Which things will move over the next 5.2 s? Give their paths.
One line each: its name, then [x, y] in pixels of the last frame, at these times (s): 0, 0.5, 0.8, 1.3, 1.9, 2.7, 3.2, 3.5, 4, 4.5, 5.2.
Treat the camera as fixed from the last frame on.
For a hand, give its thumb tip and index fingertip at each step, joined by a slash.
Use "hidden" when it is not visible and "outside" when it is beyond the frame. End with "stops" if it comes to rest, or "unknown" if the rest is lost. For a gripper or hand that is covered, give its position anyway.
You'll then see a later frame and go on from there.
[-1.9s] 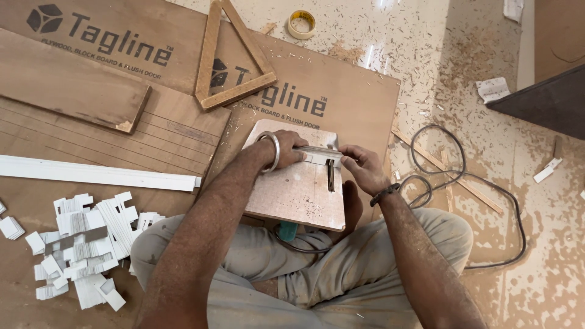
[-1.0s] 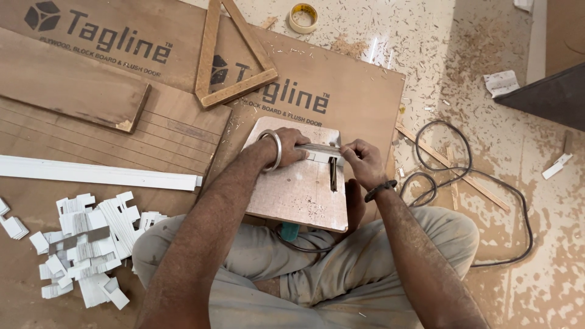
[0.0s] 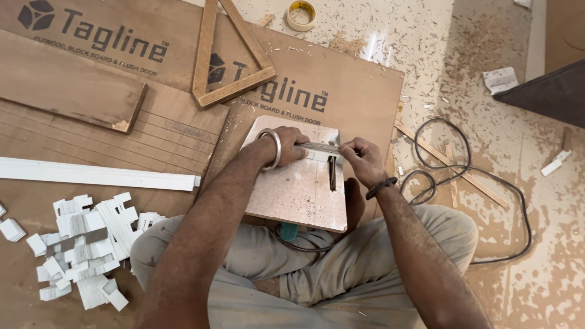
stack of white notched laminate strips: [315, 151] [316, 153] [316, 153] [320, 159] [322, 162] [318, 152] stops
right hand: [343, 148]/[342, 151] [345, 151]/[344, 154] [344, 152]/[344, 156] [349, 157]/[348, 160] [350, 160]/[349, 165] [347, 156]/[346, 150] stops

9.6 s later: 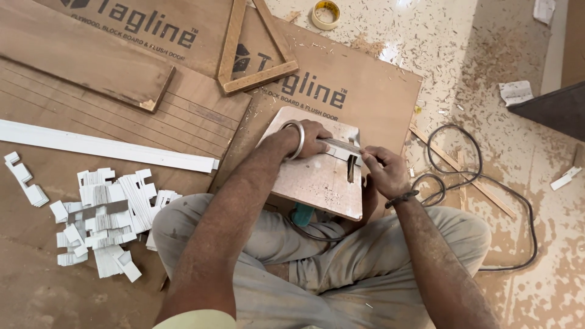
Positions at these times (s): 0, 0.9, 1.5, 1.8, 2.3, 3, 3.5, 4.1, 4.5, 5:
left hand: [327, 150]/[330, 138] [323, 151]/[326, 141] [324, 160]/[325, 149] [322, 156]/[322, 145] [319, 157]/[319, 144] [321, 161]/[321, 152] [321, 149]/[321, 140] [316, 152]/[318, 145] stops
right hand: [365, 156]/[364, 152] [362, 158]/[362, 151] [363, 165]/[364, 159] [361, 162]/[362, 156] [358, 161]/[358, 156] [365, 168]/[363, 161] [365, 154]/[361, 151] [360, 156]/[357, 147] stops

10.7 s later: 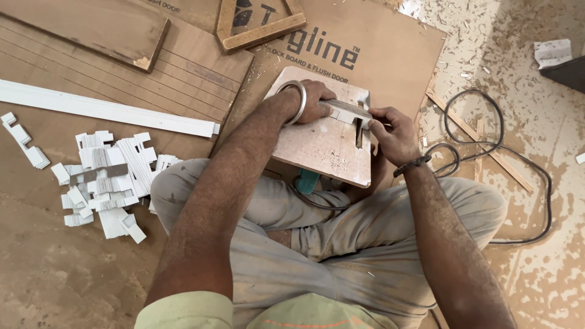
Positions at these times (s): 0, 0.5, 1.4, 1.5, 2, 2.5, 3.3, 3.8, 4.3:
stack of white notched laminate strips: [342, 111] [346, 109] [470, 153] [474, 163] [449, 155] [386, 105] [368, 115] [371, 115] [373, 118]
left hand: [330, 113]/[333, 100] [334, 110]/[337, 97] [468, 154]/[472, 122] [473, 167]/[482, 129] [446, 163]/[454, 128] [371, 106]/[373, 85] [359, 114]/[357, 106] [362, 114]/[361, 107] [364, 116]/[362, 110]
right hand: [371, 122]/[371, 113] [378, 119]/[377, 108] [526, 159]/[494, 142] [521, 176]/[497, 153] [475, 171]/[465, 148] [406, 116]/[409, 107] [384, 122]/[385, 115] [388, 121]/[388, 115] [389, 125]/[389, 118]

